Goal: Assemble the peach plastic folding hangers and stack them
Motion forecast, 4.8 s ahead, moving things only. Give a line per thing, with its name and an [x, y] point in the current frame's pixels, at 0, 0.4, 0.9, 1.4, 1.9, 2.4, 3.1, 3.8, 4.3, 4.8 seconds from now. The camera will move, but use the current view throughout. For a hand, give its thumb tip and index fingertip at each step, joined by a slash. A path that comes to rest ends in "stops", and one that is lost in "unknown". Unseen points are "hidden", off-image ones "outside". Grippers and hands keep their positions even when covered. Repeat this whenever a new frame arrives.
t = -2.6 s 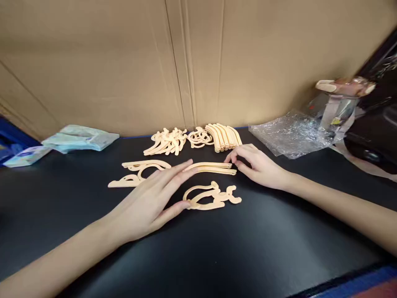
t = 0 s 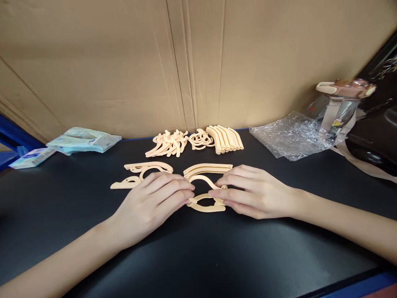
peach plastic hanger hook: [205, 178] [217, 161] [236, 145] [237, 140] [242, 135] [223, 151] [234, 161] [228, 161] [228, 163] [231, 161]
peach curved hanger arm: [208, 171] [208, 171] [208, 171] [208, 173] [204, 182] [169, 204] [200, 204] [203, 190] [198, 190] [206, 189]
peach notched hanger end piece: [205, 196] [205, 196] [217, 200] [225, 205] stops
left hand: [186, 197]/[194, 196] [179, 188]/[188, 177] [200, 224]/[212, 210] [186, 186]/[184, 183] [176, 177]/[179, 170] [165, 158]/[169, 161] [216, 209]/[212, 209] [201, 183]/[208, 192] [206, 187]/[199, 197] [211, 191]/[206, 200]
right hand: [227, 198]/[212, 194] [226, 195]/[220, 193] [228, 172]/[226, 171] [232, 164]/[228, 162] [232, 164]/[230, 163] [227, 178]/[220, 172] [228, 177]/[221, 158] [226, 180]/[222, 175] [226, 179]/[224, 174] [227, 180]/[222, 168]

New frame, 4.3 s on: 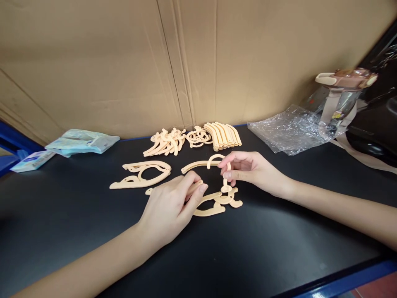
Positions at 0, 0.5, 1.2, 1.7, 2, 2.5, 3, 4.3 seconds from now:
peach plastic hanger hook: [225, 160] [228, 158] [227, 164] [228, 168] [228, 169] [227, 166] stops
peach curved hanger arm: [195, 188] [204, 186] [210, 193] [211, 196] [212, 196] [211, 193] [211, 194] [208, 190]
left hand: [203, 184]/[197, 194] [208, 188]/[204, 197] [213, 195]/[211, 197] [213, 197]/[214, 195] [214, 199]/[222, 187] [211, 198]/[220, 182] [212, 198]/[224, 183] [211, 191]/[211, 184]
right hand: [223, 176]/[221, 171] [223, 177]/[219, 165] [223, 182]/[218, 172] [223, 184]/[224, 176] [223, 187]/[222, 178] [224, 182]/[222, 173] [224, 186]/[225, 177] [220, 182]/[222, 175]

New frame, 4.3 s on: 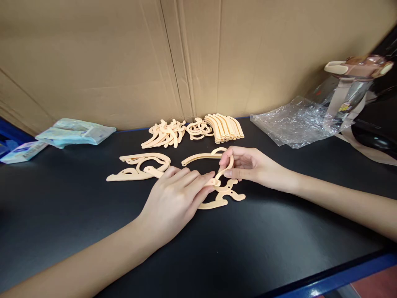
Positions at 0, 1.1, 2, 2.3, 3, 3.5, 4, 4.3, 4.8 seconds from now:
peach plastic hanger hook: [230, 157] [186, 144] [200, 156] [203, 158] [209, 162] [205, 155] [201, 148] [190, 147] [204, 130]
peach curved hanger arm: [209, 183] [171, 194] [164, 205] [164, 210] [169, 211] [171, 209] [175, 202] [191, 183] [196, 173]
peach curved hanger arm: [204, 156] [224, 160] [224, 177] [223, 178] [223, 182] [224, 180] [226, 176] [228, 170] [232, 155]
left hand: [212, 184]/[213, 177] [192, 158]/[197, 166] [198, 174]/[207, 180] [202, 176]/[214, 178] [206, 181]/[215, 183] [207, 180]/[214, 180] [205, 172]/[211, 175] [211, 181]/[211, 179] [200, 178]/[203, 169]
right hand: [222, 174]/[224, 167] [231, 162]/[229, 161] [221, 184]/[224, 181] [220, 185]/[222, 180] [221, 190]/[221, 183] [220, 188]/[229, 180] [219, 185]/[231, 181] [219, 175]/[232, 170] [224, 160]/[236, 158]

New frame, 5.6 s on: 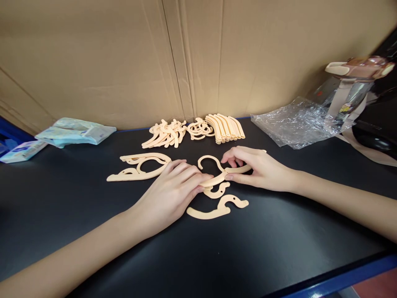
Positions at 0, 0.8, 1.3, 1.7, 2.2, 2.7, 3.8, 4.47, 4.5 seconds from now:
peach plastic hanger hook: [214, 158] [233, 155] [245, 154] [246, 155] [252, 155] [252, 153] [249, 156] stops
peach curved hanger arm: [210, 182] [207, 174] [214, 180] [217, 168] [216, 185] [218, 194] [221, 202] stops
peach curved hanger arm: [244, 169] [273, 160] [271, 159] [264, 154] stops
peach notched hanger end piece: [210, 193] [210, 199] [179, 173] [181, 168] [175, 188] [178, 195] [187, 205] [188, 212] [187, 213]
left hand: [201, 185]/[212, 182] [211, 202]/[207, 207] [182, 173]/[180, 188] [184, 174]/[190, 169] [186, 184]/[169, 200] [199, 195]/[172, 207] [200, 211]/[179, 215] [199, 211]/[183, 214] [198, 211]/[184, 214]
right hand: [225, 178]/[223, 165] [224, 185]/[221, 176] [230, 186]/[240, 182] [225, 193]/[228, 182] [237, 205]/[225, 198] [241, 213]/[226, 205] [242, 217]/[227, 211] [245, 221]/[232, 210] [246, 222]/[233, 210]

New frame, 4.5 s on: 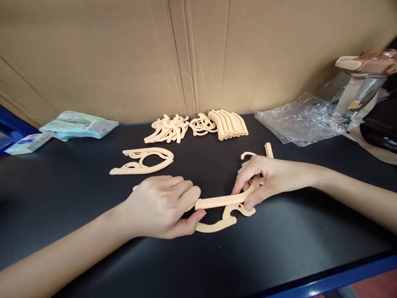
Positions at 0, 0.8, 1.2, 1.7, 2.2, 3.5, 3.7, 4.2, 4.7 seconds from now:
peach plastic hanger hook: [250, 153] [245, 152] [246, 151] [247, 152] [248, 153] [235, 154] [219, 156] [213, 157] [211, 157]
peach curved hanger arm: [222, 200] [219, 195] [219, 191] [217, 190] [216, 184] [208, 172] [204, 168] [195, 157] [192, 153]
peach curved hanger arm: [269, 152] [273, 154] [273, 155] [274, 155] [268, 152] [252, 175] [238, 177] [222, 186] [216, 187]
peach notched hanger end piece: [189, 207] [208, 179] [216, 185] [210, 181] [209, 175] [200, 158] [201, 154] [203, 149] [202, 146]
left hand: [199, 205]/[185, 208] [185, 188]/[205, 198] [202, 198]/[215, 192] [201, 190]/[211, 185] [194, 186]/[210, 184] [204, 191]/[210, 172] [205, 192]/[206, 168] [205, 190]/[211, 172] [210, 198]/[213, 179]
right hand: [248, 217]/[234, 205] [232, 208]/[234, 182] [229, 203]/[224, 176] [227, 200]/[222, 179] [227, 198]/[224, 184] [233, 152]/[238, 155] [229, 167]/[226, 163] [228, 187]/[226, 184] [230, 217]/[222, 207]

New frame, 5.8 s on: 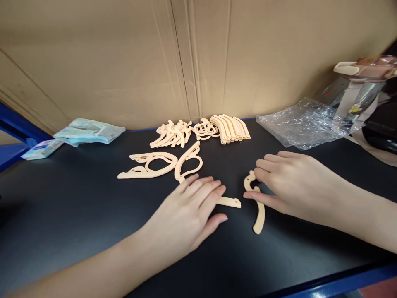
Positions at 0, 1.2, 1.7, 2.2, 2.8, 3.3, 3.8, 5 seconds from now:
peach plastic hanger hook: [200, 161] [196, 170] [196, 170] [200, 171] [203, 171] [203, 169] [204, 169] [217, 162]
peach curved hanger arm: [184, 156] [181, 164] [180, 163] [183, 162] [185, 163] [184, 161] [182, 162] [190, 161]
peach curved hanger arm: [224, 201] [216, 208] [215, 206] [218, 212] [220, 215] [217, 214] [225, 215] [223, 214]
peach notched hanger end piece: [258, 199] [238, 202] [238, 200] [239, 209] [240, 218] [240, 221] [236, 189] [231, 207]
left hand: [225, 212]/[225, 190] [223, 214]/[212, 220] [222, 212]/[211, 218] [227, 217]/[211, 221] [231, 219]/[212, 222] [231, 222]/[211, 222] [215, 217]/[227, 219] [202, 201]/[221, 206]
right hand: [246, 192]/[264, 186] [245, 204]/[252, 215] [244, 202]/[250, 214] [241, 216]/[248, 216] [239, 233]/[251, 222] [238, 234]/[254, 219] [237, 216]/[234, 186] [238, 237]/[216, 197]

